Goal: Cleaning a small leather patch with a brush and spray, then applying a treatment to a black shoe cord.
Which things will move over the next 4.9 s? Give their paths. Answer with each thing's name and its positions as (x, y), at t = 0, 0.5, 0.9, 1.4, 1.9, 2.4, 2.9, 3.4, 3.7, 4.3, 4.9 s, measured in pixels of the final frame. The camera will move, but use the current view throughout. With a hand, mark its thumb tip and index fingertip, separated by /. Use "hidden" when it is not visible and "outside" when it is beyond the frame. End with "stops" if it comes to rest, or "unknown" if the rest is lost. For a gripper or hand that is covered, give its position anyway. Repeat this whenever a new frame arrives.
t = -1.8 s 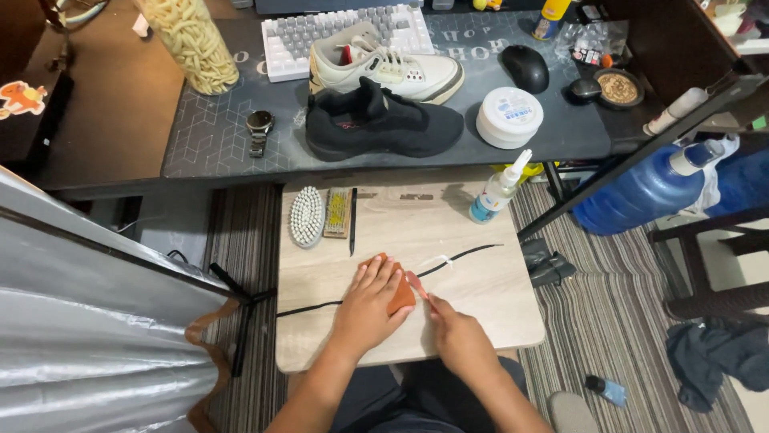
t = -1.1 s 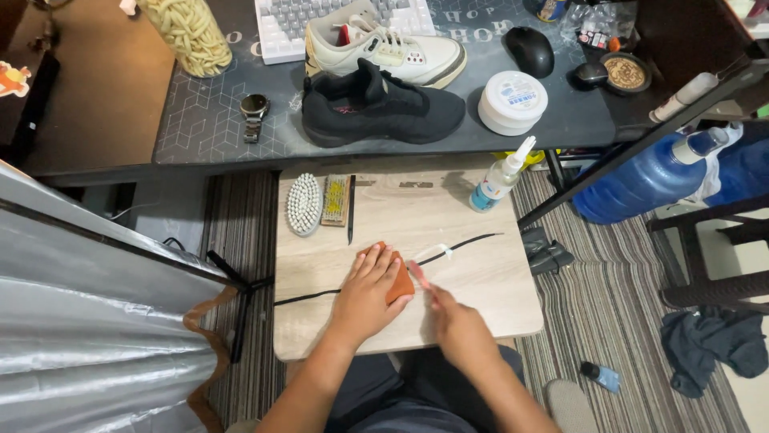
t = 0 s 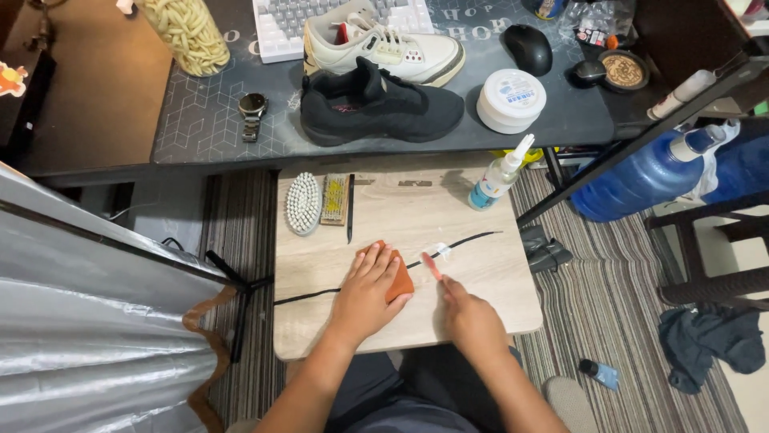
red toothbrush: (434, 268) (420, 278) (447, 264) (421, 277) (436, 264) (433, 268) (416, 278) (448, 263) (416, 277) (445, 261) (440, 267)
right hand: (444, 297)/(444, 280) (435, 308)/(429, 287) (456, 290)/(457, 278) (434, 303)/(431, 286) (447, 290)/(441, 275) (445, 292)/(434, 263) (432, 308)/(424, 286) (457, 286)/(457, 272) (428, 306)/(423, 283) (454, 283)/(454, 274) (454, 294)/(450, 279)

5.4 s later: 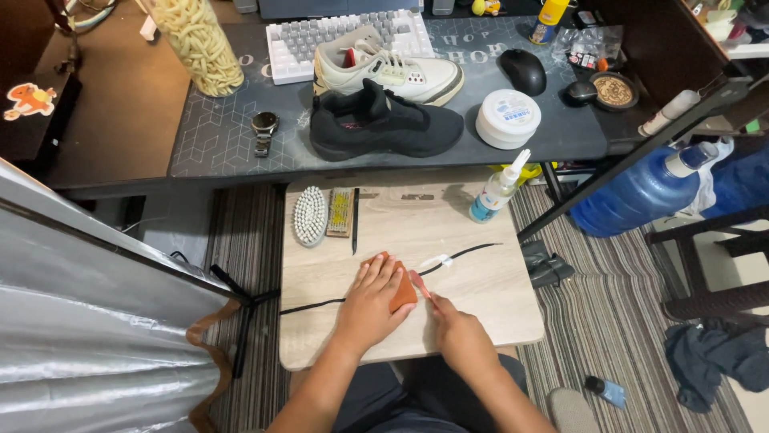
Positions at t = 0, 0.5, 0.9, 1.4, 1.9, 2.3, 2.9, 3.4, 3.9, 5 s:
red toothbrush: (422, 286) (445, 277) (422, 285) (453, 273) (424, 285) (451, 272) (447, 275) (418, 285) (448, 272) (416, 285)
right hand: (437, 315)/(432, 297) (455, 308)/(456, 290) (437, 315)/(435, 296) (465, 300)/(462, 285) (439, 317)/(438, 295) (459, 298)/(462, 285) (457, 306)/(459, 288) (433, 315)/(431, 295) (456, 298)/(457, 285) (430, 315)/(428, 295)

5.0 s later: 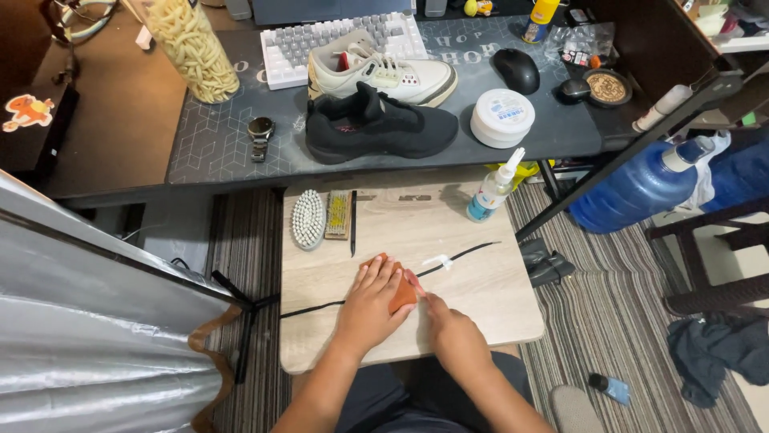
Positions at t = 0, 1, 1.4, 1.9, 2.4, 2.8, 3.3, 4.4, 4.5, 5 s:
red toothbrush: (416, 285) (424, 282) (437, 276) (434, 280) (417, 287) (434, 279) (418, 283) (441, 275) (439, 274) (424, 283)
right hand: (430, 314)/(428, 295) (440, 312)/(435, 294) (445, 293)/(434, 270) (452, 307)/(444, 292) (433, 314)/(426, 298) (446, 305)/(447, 294) (435, 311)/(429, 294) (452, 301)/(453, 288) (451, 302)/(449, 288) (441, 308)/(435, 294)

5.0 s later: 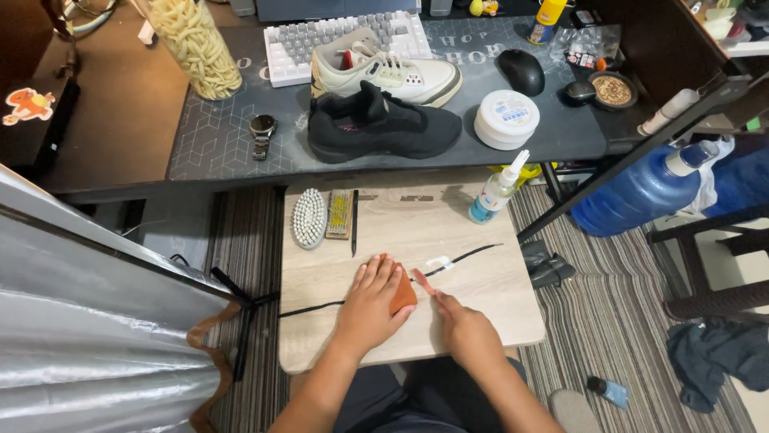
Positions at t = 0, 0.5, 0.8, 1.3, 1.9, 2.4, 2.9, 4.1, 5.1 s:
red toothbrush: (425, 284) (424, 285) (433, 281) (421, 288) (445, 274) (445, 277) (422, 289) (450, 273) (421, 291)
right hand: (442, 310)/(436, 295) (439, 317)/(433, 297) (449, 311)/(445, 295) (434, 316)/(430, 297) (453, 297)/(456, 289) (454, 304)/(456, 291) (434, 316)/(432, 299) (462, 299)/(460, 288) (442, 325)/(432, 299)

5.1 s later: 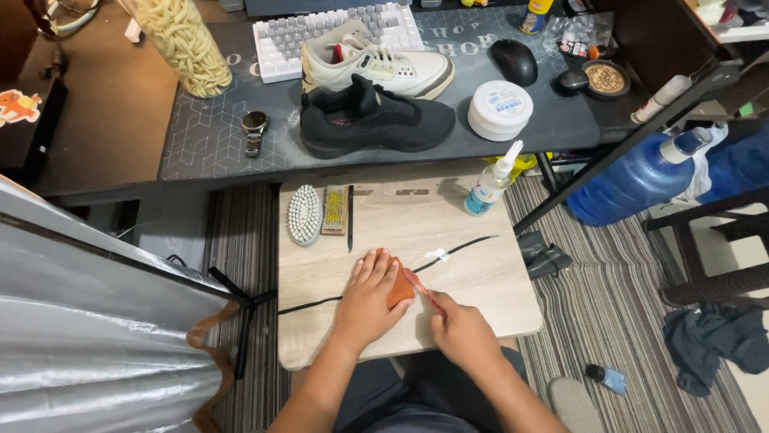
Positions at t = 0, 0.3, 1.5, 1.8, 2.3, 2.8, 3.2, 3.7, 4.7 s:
red toothbrush: (418, 284) (431, 275) (420, 280) (429, 276) (420, 282) (435, 274) (427, 278) (417, 285) (430, 277)
right hand: (440, 318)/(430, 292) (451, 307)/(443, 287) (441, 313)/(431, 289) (451, 309)/(442, 285) (442, 312)/(433, 290) (454, 307)/(446, 285) (450, 308)/(441, 287) (442, 314)/(431, 293) (451, 308)/(443, 287)

